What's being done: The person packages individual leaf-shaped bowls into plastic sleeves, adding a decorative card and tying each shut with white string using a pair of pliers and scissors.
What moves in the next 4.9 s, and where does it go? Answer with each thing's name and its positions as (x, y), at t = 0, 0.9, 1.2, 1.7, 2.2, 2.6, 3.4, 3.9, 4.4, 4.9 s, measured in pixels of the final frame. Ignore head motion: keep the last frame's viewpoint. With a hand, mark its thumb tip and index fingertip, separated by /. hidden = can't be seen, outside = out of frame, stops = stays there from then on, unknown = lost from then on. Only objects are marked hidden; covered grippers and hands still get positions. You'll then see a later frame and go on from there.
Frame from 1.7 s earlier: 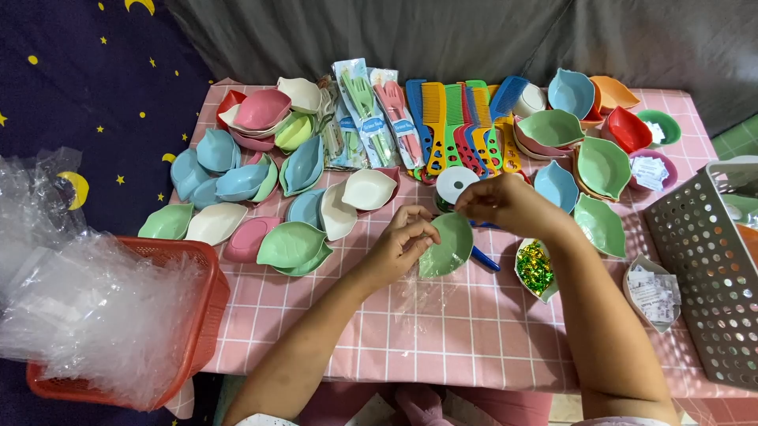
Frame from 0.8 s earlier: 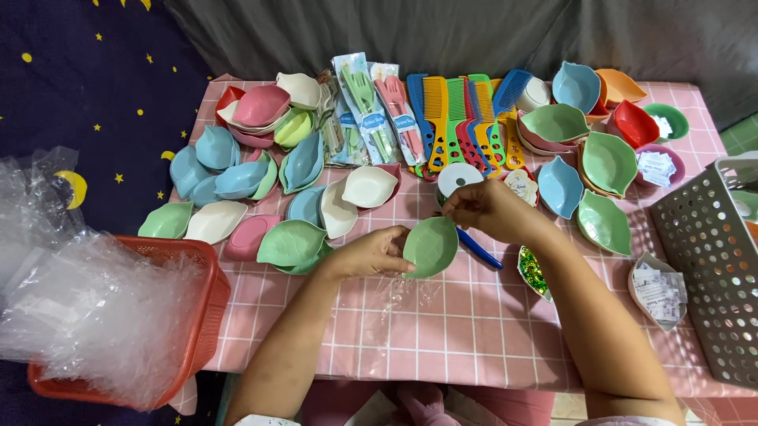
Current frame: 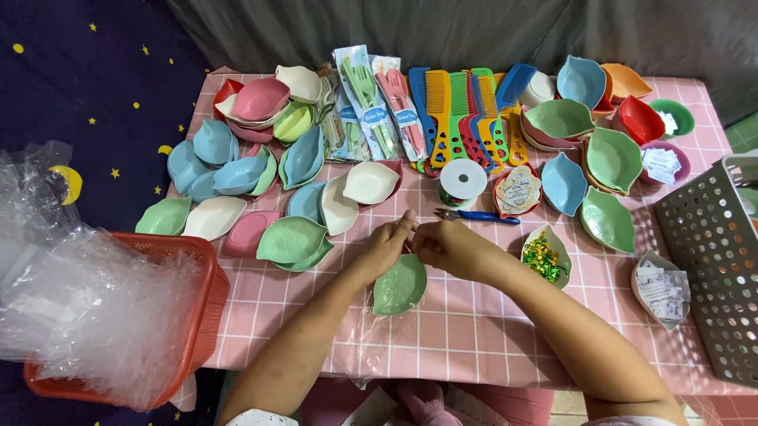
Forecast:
green leaf-shaped bowl: (400, 284) (434, 237) (423, 252) (419, 260) (420, 267) (418, 270) (420, 266) (420, 278) stops
clear plastic sleeve: (390, 305) (420, 274) (418, 275) (415, 275) (418, 262) (418, 265) (423, 253) (427, 264) stops
heart-shaped printed card: (518, 188) (518, 188) (518, 188) (518, 188) (518, 188) (518, 188) (518, 188) (517, 188) (513, 188) (503, 181)
left hand: (419, 212)/(421, 251) (420, 255)/(424, 247) (414, 238)/(421, 242) (408, 224)/(421, 225) (417, 224)/(427, 210) (424, 234)/(431, 236) (429, 234)/(436, 230) (438, 252)/(444, 241) stops
right hand: (423, 254)/(418, 255) (459, 214)/(458, 216) (447, 229)/(445, 226) (440, 224)/(439, 234) (437, 234)/(433, 236) (439, 238)/(432, 241) (450, 221)/(449, 219) (524, 187)/(527, 172) (514, 204)/(525, 177) (517, 183)/(510, 179)

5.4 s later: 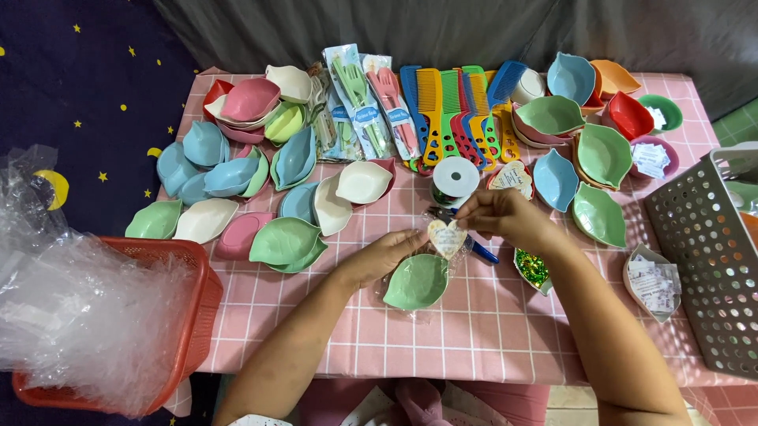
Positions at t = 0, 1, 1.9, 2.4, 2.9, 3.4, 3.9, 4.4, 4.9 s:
green leaf-shaped bowl: (416, 282) (411, 281) (424, 282) (435, 284) (428, 284) (431, 292) (429, 288) (430, 285) (440, 295)
clear plastic sleeve: (420, 269) (416, 266) (427, 270) (437, 272) (432, 272) (438, 281) (434, 277) (435, 274) (445, 283)
heart-shaped printed card: (447, 238) (411, 275) (423, 275) (434, 278) (426, 280) (428, 282) (430, 282) (430, 279) (442, 287)
left hand: (424, 233)/(438, 238) (426, 232)/(433, 226) (430, 238)/(441, 252) (443, 255)/(451, 239) (442, 246)/(447, 253) (446, 259)/(446, 266) (445, 249)/(457, 253) (441, 242)/(456, 254) (441, 243)/(456, 256)
right hand: (465, 227)/(457, 221) (443, 252)/(441, 247) (448, 243)/(446, 236) (439, 243)/(436, 238) (452, 244)/(448, 232) (446, 245)/(438, 239) (449, 235)/(443, 235) (454, 243)/(452, 244) (455, 245)/(451, 243)

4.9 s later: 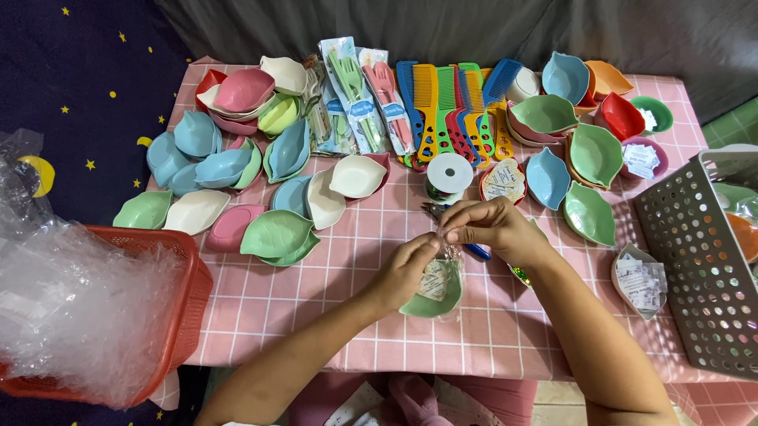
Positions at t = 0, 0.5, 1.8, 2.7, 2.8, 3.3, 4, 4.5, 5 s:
green leaf-shaped bowl: (431, 290) (423, 276) (432, 266) (424, 284) stops
clear plastic sleeve: (436, 278) (429, 267) (436, 253) (428, 273) (426, 272) (426, 271) (429, 276) (429, 276) (432, 271)
heart-shaped printed card: (434, 282) hidden (433, 262) (420, 281) (420, 279) (420, 273) (422, 285) hidden hidden
left hand: (433, 238)/(448, 251) (448, 241)/(453, 241) (424, 221)/(437, 222) (443, 247)/(451, 241) (432, 232)/(445, 238) (430, 232)/(436, 243) (441, 246)/(444, 258) (437, 244)/(438, 251) (449, 255)/(438, 259)

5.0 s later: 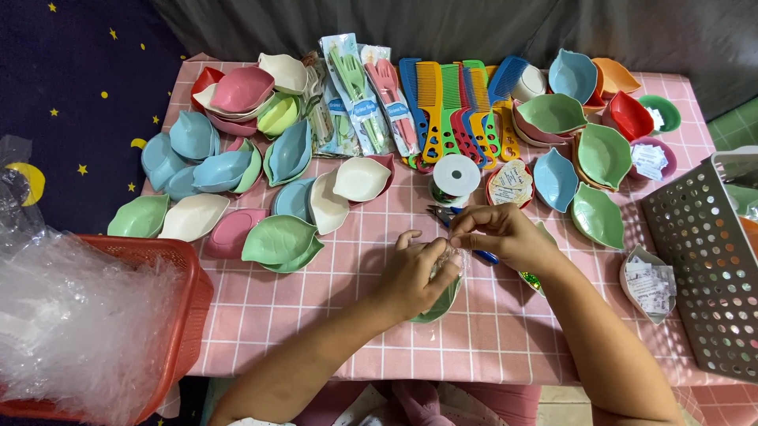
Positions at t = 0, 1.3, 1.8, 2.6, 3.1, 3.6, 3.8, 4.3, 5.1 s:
green leaf-shaped bowl: (434, 293) hidden (437, 295) (432, 265) (417, 250) (419, 267) (421, 270) (423, 275) (435, 287)
clear plastic sleeve: (441, 278) hidden (438, 285) (431, 255) (417, 245) (420, 262) (421, 265) (423, 271) (434, 281)
heart-shaped printed card: hidden hidden (434, 290) (429, 260) (410, 245) (412, 261) (415, 265) (417, 272) (429, 283)
left hand: (458, 262)/(446, 265) (458, 262)/(451, 244) (448, 258)/(461, 249) (422, 217)/(430, 226) (425, 216)/(438, 224) (427, 230)/(436, 234) (430, 233)/(442, 238) (431, 240)/(444, 245) (427, 237)/(435, 237)
right hand: (452, 247)/(449, 244) (456, 243)/(452, 235) (454, 249)/(449, 243) (472, 245)/(469, 240) (527, 237)/(533, 237) (563, 245)/(577, 273) (564, 259)/(570, 275) (557, 260)/(555, 264) (437, 258)/(436, 255)

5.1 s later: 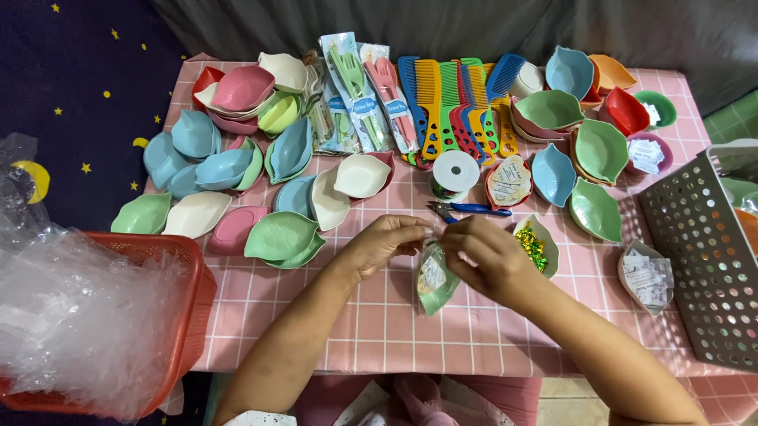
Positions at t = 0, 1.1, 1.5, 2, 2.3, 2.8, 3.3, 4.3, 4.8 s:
green leaf-shaped bowl: (437, 278) (441, 280) (441, 275) (430, 279) (433, 278) (435, 275) (431, 263) (437, 261) (439, 273)
clear plastic sleeve: (436, 272) (440, 274) (440, 269) (431, 272) (432, 272) (434, 267) (433, 256) (438, 254) (441, 267)
heart-shaped printed card: (431, 275) (434, 275) (434, 273) (423, 275) (425, 274) (428, 271) (426, 261) (433, 256) (437, 271)
left hand: (428, 230)/(436, 230) (432, 229)/(437, 225) (433, 227)/(437, 218) (439, 228)/(445, 222) (443, 231)/(443, 227) (449, 235)/(436, 203) (444, 229)/(442, 216) (444, 224)/(446, 215) (455, 240)/(460, 232)
right hand: (439, 249)/(438, 246) (443, 240)/(438, 237) (442, 240)/(445, 236) (448, 239)/(444, 237) (439, 243)/(439, 238) (451, 236)/(447, 233) (453, 230)/(452, 224) (447, 231)/(445, 225) (447, 235)/(447, 223)

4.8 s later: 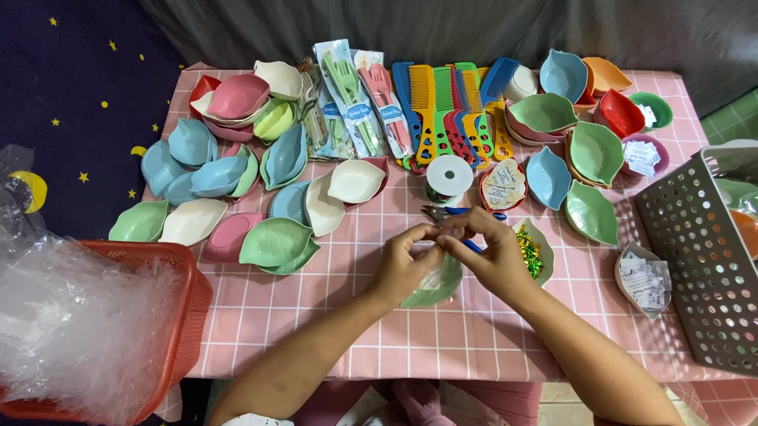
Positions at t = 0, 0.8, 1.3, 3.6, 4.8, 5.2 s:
green leaf-shaped bowl: (432, 278) (439, 264) (440, 274) outside hidden hidden
clear plastic sleeve: (434, 272) (441, 257) (441, 267) outside hidden hidden
left hand: (448, 245)/(453, 237) (463, 274)/(447, 234) (464, 288)/(445, 232) (378, 210)/(392, 203) (78, 382)/(85, 350) (78, 407)/(91, 357)
right hand: (438, 240)/(439, 228) (448, 224)/(450, 222) (437, 239)/(439, 236) (741, 161)/(732, 161) (639, 164)/(639, 170) (633, 166)/(633, 170)

